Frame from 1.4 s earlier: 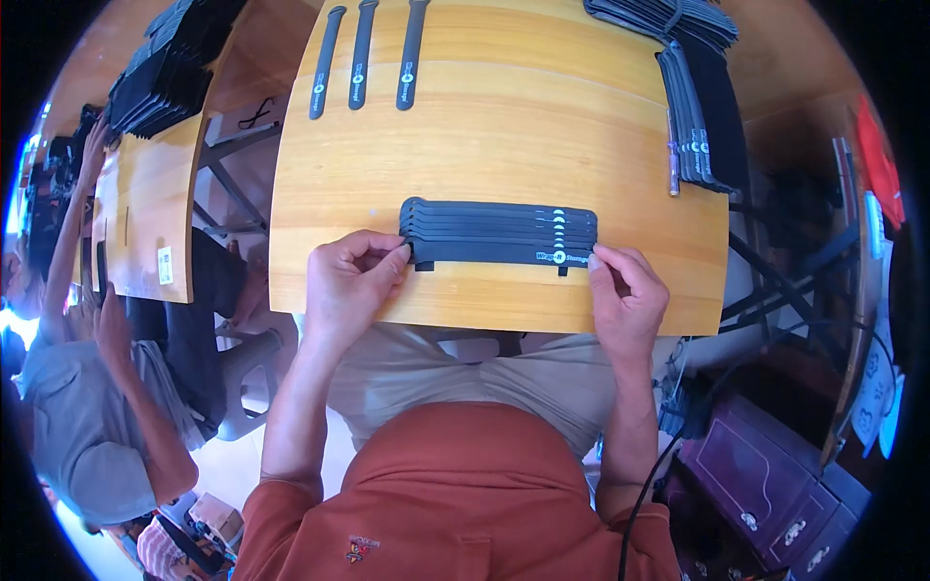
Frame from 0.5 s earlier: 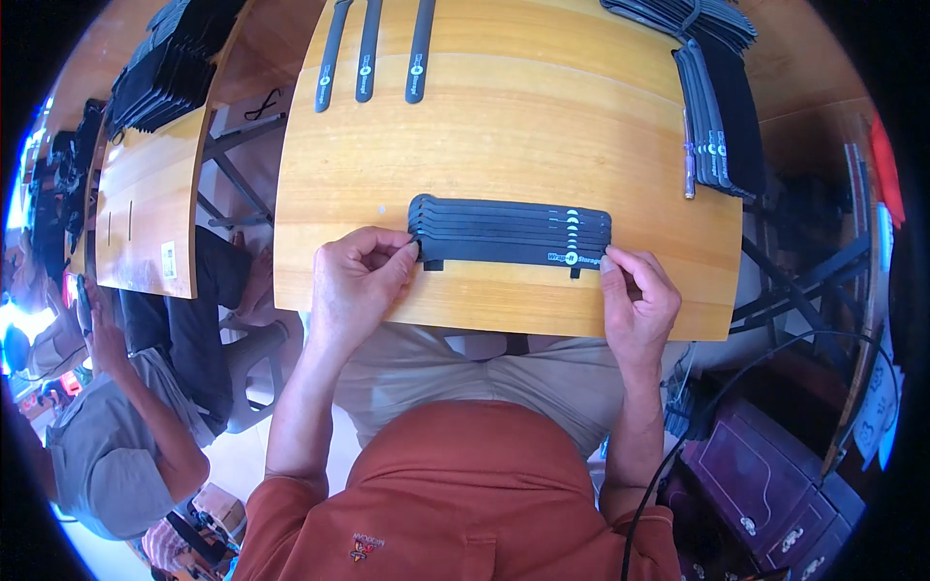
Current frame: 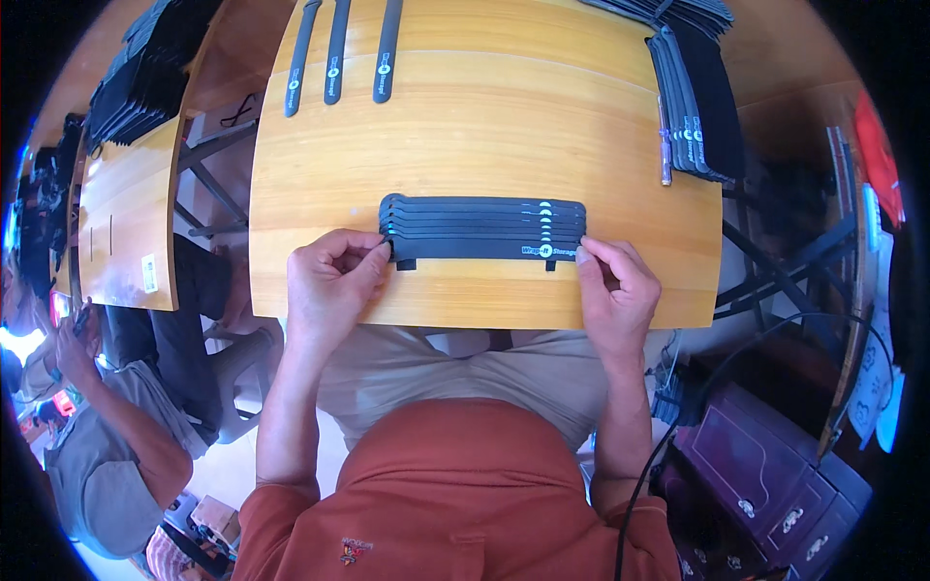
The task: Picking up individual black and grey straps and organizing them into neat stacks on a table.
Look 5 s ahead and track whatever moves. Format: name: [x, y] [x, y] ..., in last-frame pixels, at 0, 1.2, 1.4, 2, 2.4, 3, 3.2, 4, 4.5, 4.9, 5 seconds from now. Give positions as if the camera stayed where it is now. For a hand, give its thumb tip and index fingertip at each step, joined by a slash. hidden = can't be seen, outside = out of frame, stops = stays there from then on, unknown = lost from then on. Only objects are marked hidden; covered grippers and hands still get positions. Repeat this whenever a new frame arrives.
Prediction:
left hand: [385, 246]/[384, 247] [386, 245]/[385, 247] [384, 245]/[383, 246] [387, 245]/[384, 246] [387, 245]/[385, 246] [386, 245]/[382, 247] [389, 243]/[384, 243] [417, 300]/[413, 232] [397, 302]/[396, 233] stops
right hand: [583, 252]/[585, 242] [583, 253]/[584, 243] [582, 254]/[583, 243] [584, 251]/[584, 242] [586, 249]/[586, 240] [493, 267]/[492, 237] [444, 284]/[445, 246] [510, 286]/[520, 249] [539, 263]/[553, 239] [395, 116]/[398, 89] [396, 112]/[396, 85]

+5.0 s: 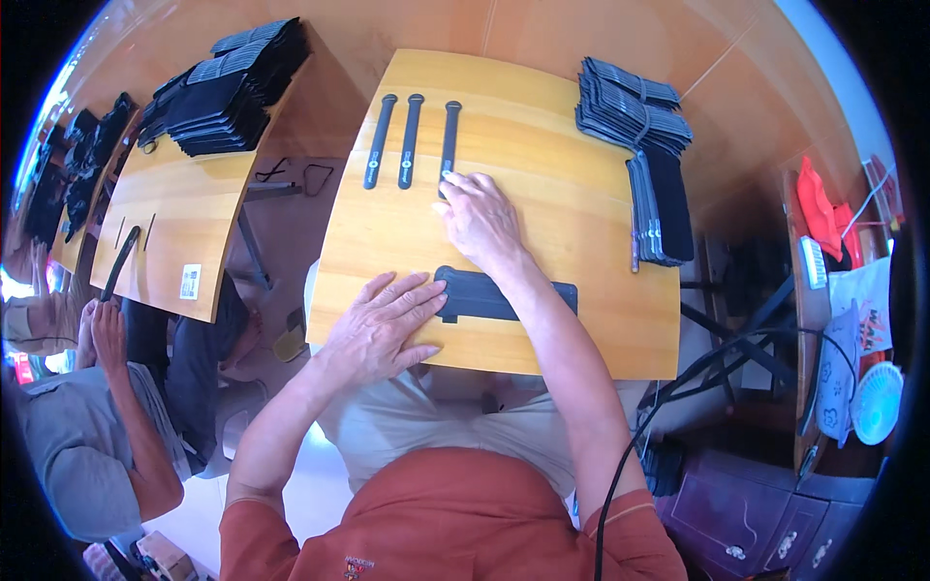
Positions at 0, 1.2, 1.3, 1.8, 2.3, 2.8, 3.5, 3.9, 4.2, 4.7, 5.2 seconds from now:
grey strap with logo: [449, 145] [502, 347] [495, 353] [499, 349] [494, 335] [500, 313] stops
left hand: [434, 352]/[438, 298] [430, 353]/[454, 324] [428, 354]/[449, 328] [436, 355]/[438, 344] [421, 334]/[424, 330] [424, 306]/[426, 307] stops
right hand: [443, 206]/[445, 185] [554, 357]/[547, 341] [548, 363]/[540, 348] [560, 361]/[556, 348] [565, 341]/[563, 331] [571, 321]/[569, 310] [575, 324]/[575, 314] stops

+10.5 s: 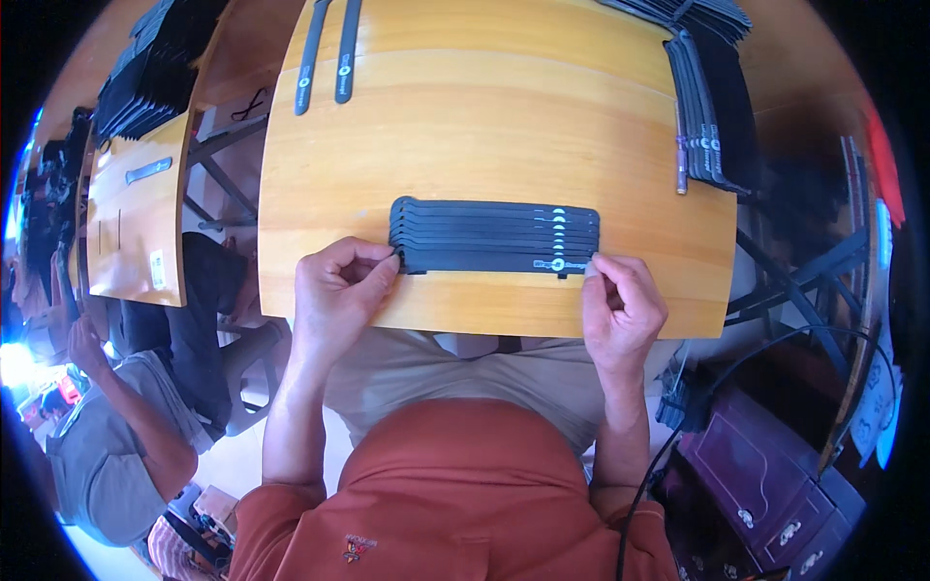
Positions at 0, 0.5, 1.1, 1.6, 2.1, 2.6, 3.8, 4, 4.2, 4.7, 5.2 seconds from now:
grey strap with logo: [349, 45] [349, 45] [349, 45] [349, 45] [349, 45] [349, 45] [349, 45] [344, 39] [376, 50] [415, 77] [452, 68]
left hand: [392, 260]/[391, 260] [394, 259]/[393, 256] [394, 257]/[394, 253] [395, 259]/[391, 251] [426, 288]/[422, 250] [442, 300]/[432, 250] [363, 231]/[351, 192] [368, 136]/[342, 101] [402, 144]/[384, 113] [410, 162]/[411, 135] [414, 178]/[415, 155]
right hand: [594, 270]/[596, 259] [596, 267]/[597, 255] [578, 277]/[579, 260] [503, 281]/[506, 252] [502, 280]/[506, 254] [500, 281]/[505, 254] [536, 297]/[563, 242] [538, 294]/[564, 241] [539, 294]/[562, 242] [475, 185]/[489, 161] [499, 145]/[506, 137]

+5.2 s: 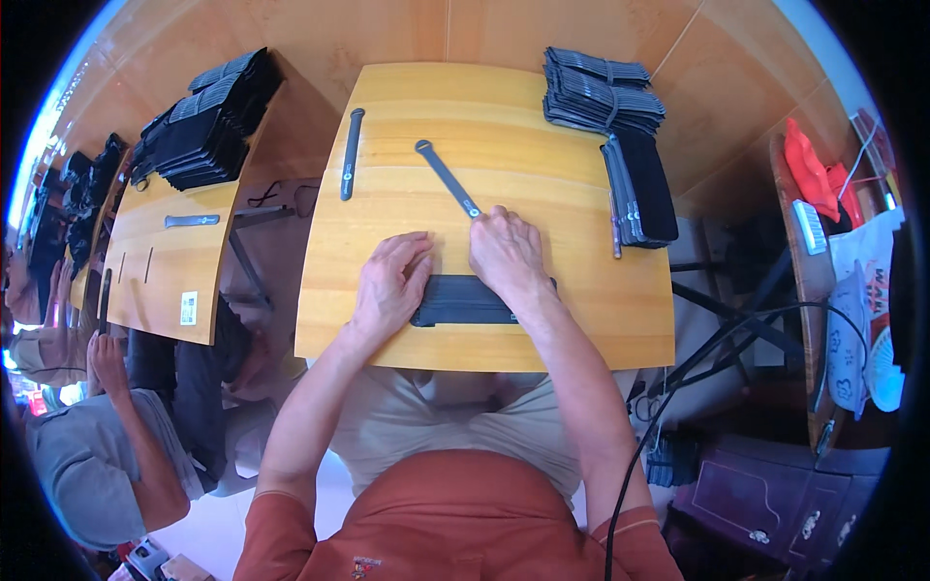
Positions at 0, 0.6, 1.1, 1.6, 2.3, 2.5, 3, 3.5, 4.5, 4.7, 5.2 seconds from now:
grey strap with logo: [450, 182] [470, 357] [481, 350] [484, 334] [481, 321] stops
left hand: [424, 261]/[426, 244] [443, 325]/[458, 299] [413, 357]/[411, 351] [405, 337]/[411, 329] [404, 318]/[404, 315] [403, 318]/[404, 317] stops
right hand: [484, 239]/[488, 234] [495, 398]/[487, 376] [558, 350]/[558, 337] [556, 335]/[554, 326] [556, 327]/[556, 315] stops

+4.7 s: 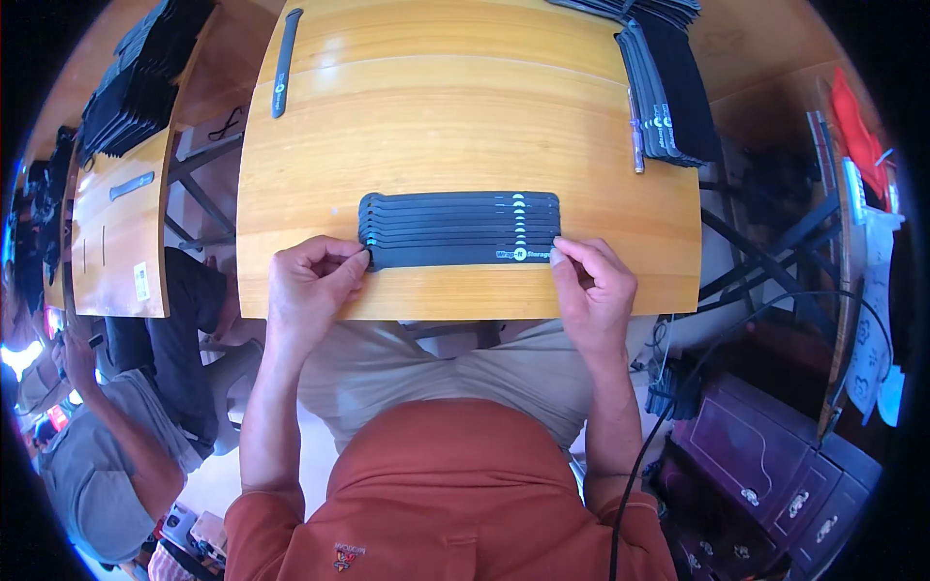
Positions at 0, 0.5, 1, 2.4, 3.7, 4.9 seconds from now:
right hand: [558, 253]/[558, 243] [557, 254]/[558, 244] [557, 253]/[558, 243] [561, 253]/[561, 242] [557, 252]/[557, 241] [485, 287]/[494, 260]

